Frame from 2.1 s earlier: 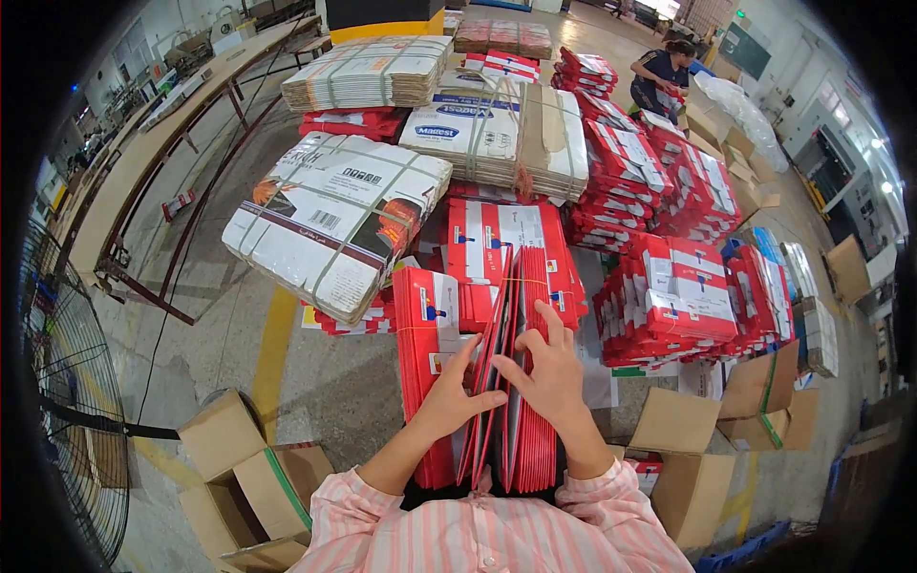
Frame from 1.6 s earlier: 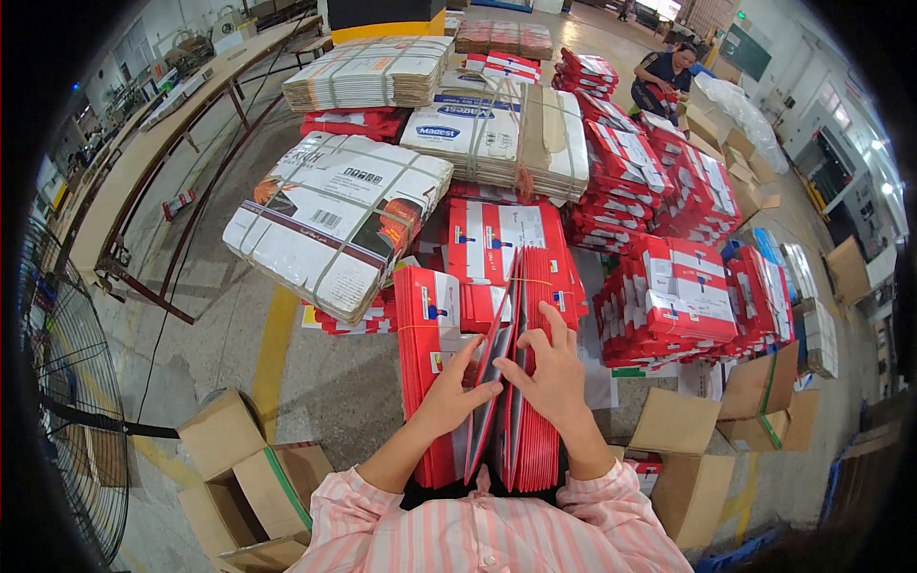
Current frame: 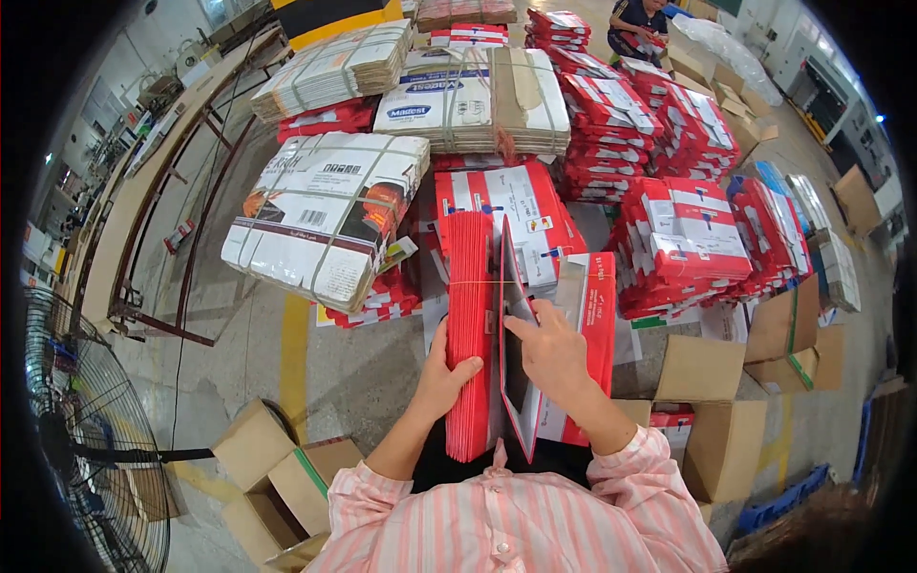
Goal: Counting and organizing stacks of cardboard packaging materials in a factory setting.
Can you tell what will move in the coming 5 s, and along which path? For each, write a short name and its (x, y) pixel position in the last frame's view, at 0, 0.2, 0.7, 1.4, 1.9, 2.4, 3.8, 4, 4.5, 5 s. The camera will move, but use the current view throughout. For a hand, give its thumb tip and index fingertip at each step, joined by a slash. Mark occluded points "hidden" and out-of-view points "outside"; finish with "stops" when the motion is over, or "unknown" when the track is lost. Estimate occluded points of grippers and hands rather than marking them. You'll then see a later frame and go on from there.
bundle of red flat cartons: (480, 337) (478, 336) (479, 337) (489, 336) (492, 338) (493, 337) (501, 338) stops
left hand: (480, 360)/(452, 314) (479, 361)/(453, 315) (485, 366)/(456, 316) (497, 369)/(466, 313) (496, 367)/(462, 313) (495, 367)/(461, 313) (491, 358)/(465, 313) (488, 357)/(463, 314) (495, 361)/(470, 313) (497, 362)/(472, 313)

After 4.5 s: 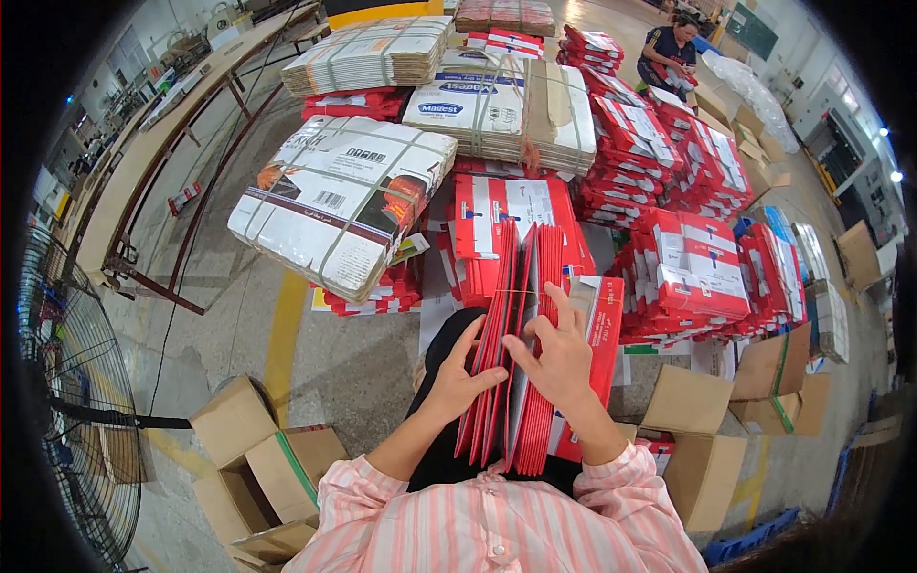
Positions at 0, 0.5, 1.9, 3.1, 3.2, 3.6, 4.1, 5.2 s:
bundle of red flat cartons: (516, 347) (519, 347) (529, 348) (536, 349) (536, 349) (539, 349) (542, 351) (550, 352)
left hand: (503, 368)/(484, 318) (506, 370)/(485, 318) (488, 350)/(485, 320) (526, 307)/(527, 279) (528, 308)/(528, 281) (529, 307)/(529, 285) (532, 308)/(532, 289) (546, 300)/(543, 292)
right hand: (529, 341)/(535, 335) (532, 341)/(535, 334) (518, 343)/(534, 337) (536, 241)/(545, 217) (535, 241)/(546, 218) (533, 246)/(544, 219) (534, 252)/(543, 221) (546, 258)/(550, 221)

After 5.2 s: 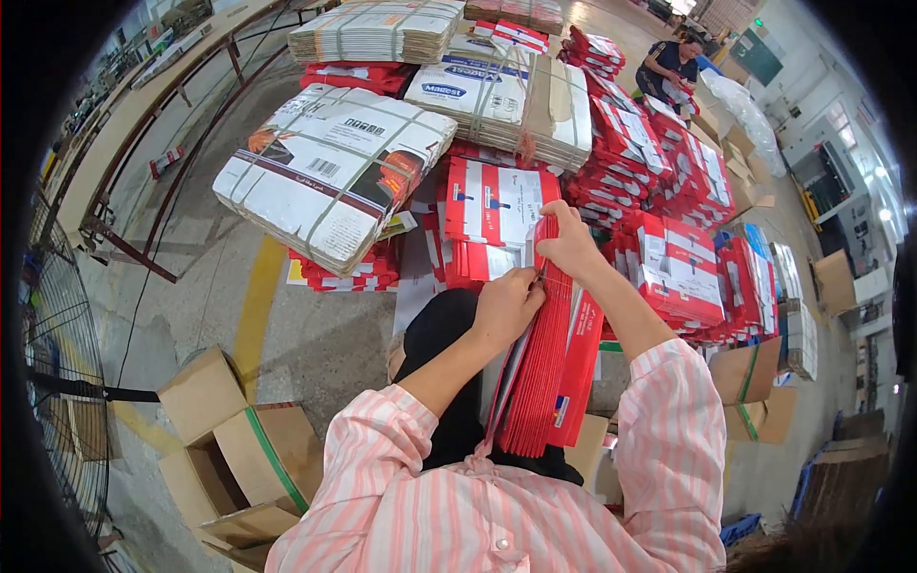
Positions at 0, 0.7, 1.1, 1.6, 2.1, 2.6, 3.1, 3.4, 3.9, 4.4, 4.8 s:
left hand: (538, 286)/(534, 278) (524, 281)/(523, 264) (526, 285)/(527, 262) (526, 283)/(525, 260) (528, 284)/(526, 261) (524, 283)/(523, 262) (529, 282)/(527, 258) (538, 284)/(537, 249) (535, 284)/(531, 244) (534, 249)/(521, 222) (532, 234)/(532, 223)
right hand: (538, 245)/(545, 211) (543, 247)/(540, 211) (543, 224)/(546, 221) (540, 220)/(538, 215) (539, 218)/(532, 213) (530, 220)/(530, 213) (539, 220)/(534, 213) (547, 221)/(538, 215) (543, 219)/(534, 212) stops

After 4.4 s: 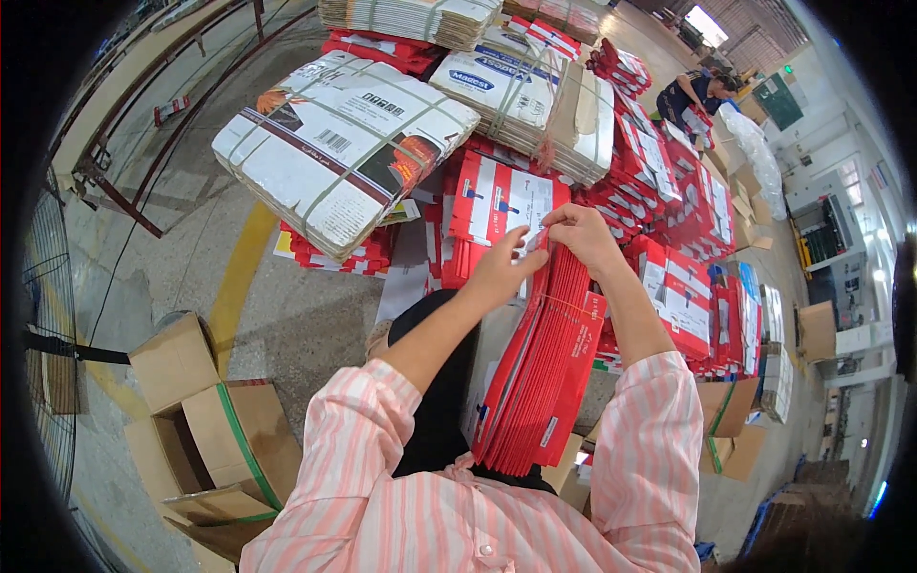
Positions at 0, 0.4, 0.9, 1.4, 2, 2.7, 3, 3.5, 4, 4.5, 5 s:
bundle of red flat cartons: (577, 378) (577, 378) (577, 378) (577, 378) (577, 378) (577, 378) (577, 378) (577, 378) (577, 378) (542, 374) (549, 365)
bundle of red flat cartons: (534, 355) (534, 357) (535, 356) (534, 354) (534, 359) (534, 357) (533, 357) (524, 357) (516, 354) (466, 333) (443, 335)
left hand: (544, 265)/(533, 234) (545, 250)/(544, 236) (546, 253)/(546, 235) (548, 253)/(544, 233) (546, 252)/(544, 232) (548, 252)/(547, 232) (544, 253)/(544, 229) (527, 274)/(524, 241) (516, 274)/(522, 231) (464, 252)/(463, 198) (444, 349)/(416, 289)
right hand: (551, 232)/(546, 224) (552, 232)/(546, 226) (553, 234)/(547, 228) (551, 241)/(547, 230) (552, 242)/(545, 228) (550, 243)/(546, 230) (549, 241)/(545, 226) (540, 236)/(539, 218) (534, 263)/(531, 209) (580, 371)/(608, 346) (547, 386)/(585, 358)

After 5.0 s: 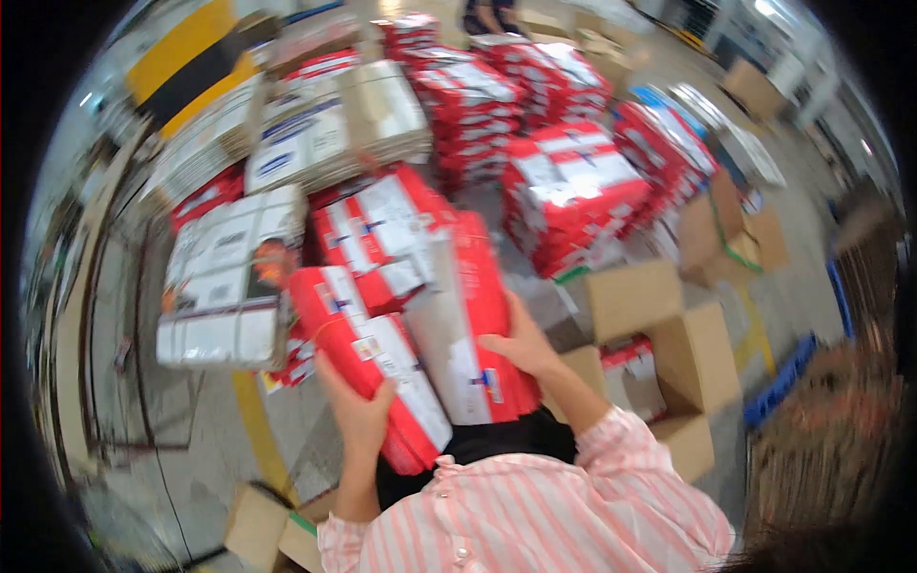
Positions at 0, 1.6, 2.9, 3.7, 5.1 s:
bundle of red flat cartons: (470, 322) (665, 379) hidden hidden hidden
bundle of red flat cartons: (370, 365) (474, 212) (632, 384) hidden (622, 375)
bundle of red flat cartons: (370, 225) (370, 225) (370, 225) (379, 236) (365, 271)
bundle of red flat cartons: hidden hidden (429, 264) (435, 242) (486, 263)
left hand: (379, 374)/(325, 349) (447, 326)/(426, 263) (383, 357)/(377, 338) (362, 274)/(355, 275) (358, 303)/(339, 295)
right hand: (488, 339)/(512, 289) (623, 370)/(642, 350) (639, 380)/(648, 380) (443, 230)/(449, 229) (590, 246)/(595, 212)

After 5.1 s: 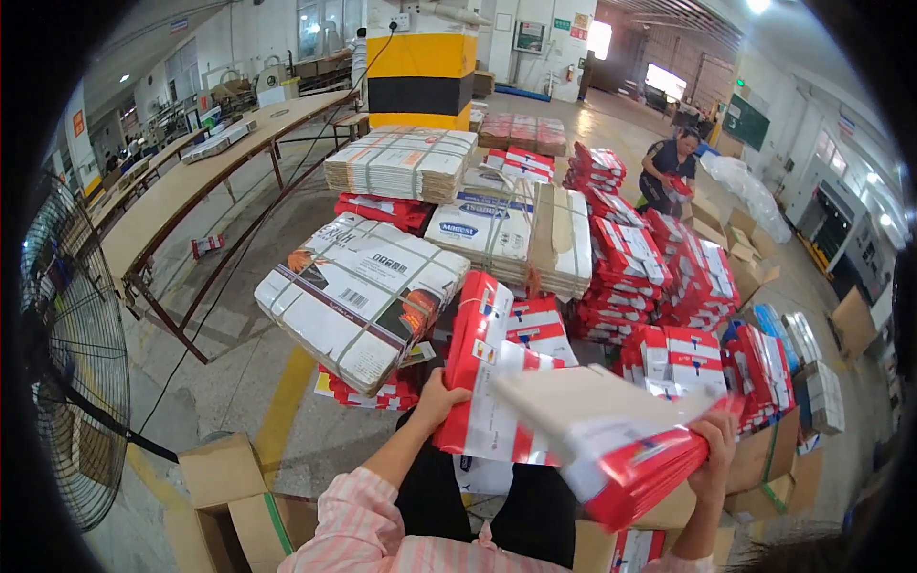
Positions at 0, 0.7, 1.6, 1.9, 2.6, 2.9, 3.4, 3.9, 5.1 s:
bundle of red flat cartons: (484, 370) (451, 447) (428, 435) stops
bundle of red flat cartons: (623, 437) (522, 464) (483, 442) (484, 441) (494, 442) (497, 441) (497, 440) stops
left hand: (463, 391)/(447, 372) (446, 484)/(418, 448) (475, 461)/(447, 414) (477, 463)/(449, 414) (489, 470)/(460, 417) (485, 469)/(458, 418) (489, 472)/(461, 418) (492, 475)/(463, 418) (493, 479)/(466, 418)
right hand: (677, 447)/(694, 424) (531, 455)/(520, 448) (522, 448)/(519, 430) (519, 444)/(516, 419) (516, 448)/(518, 426) (525, 444)/(526, 431) (522, 446)/(525, 436) (519, 444)/(522, 433) (518, 444)/(515, 428)

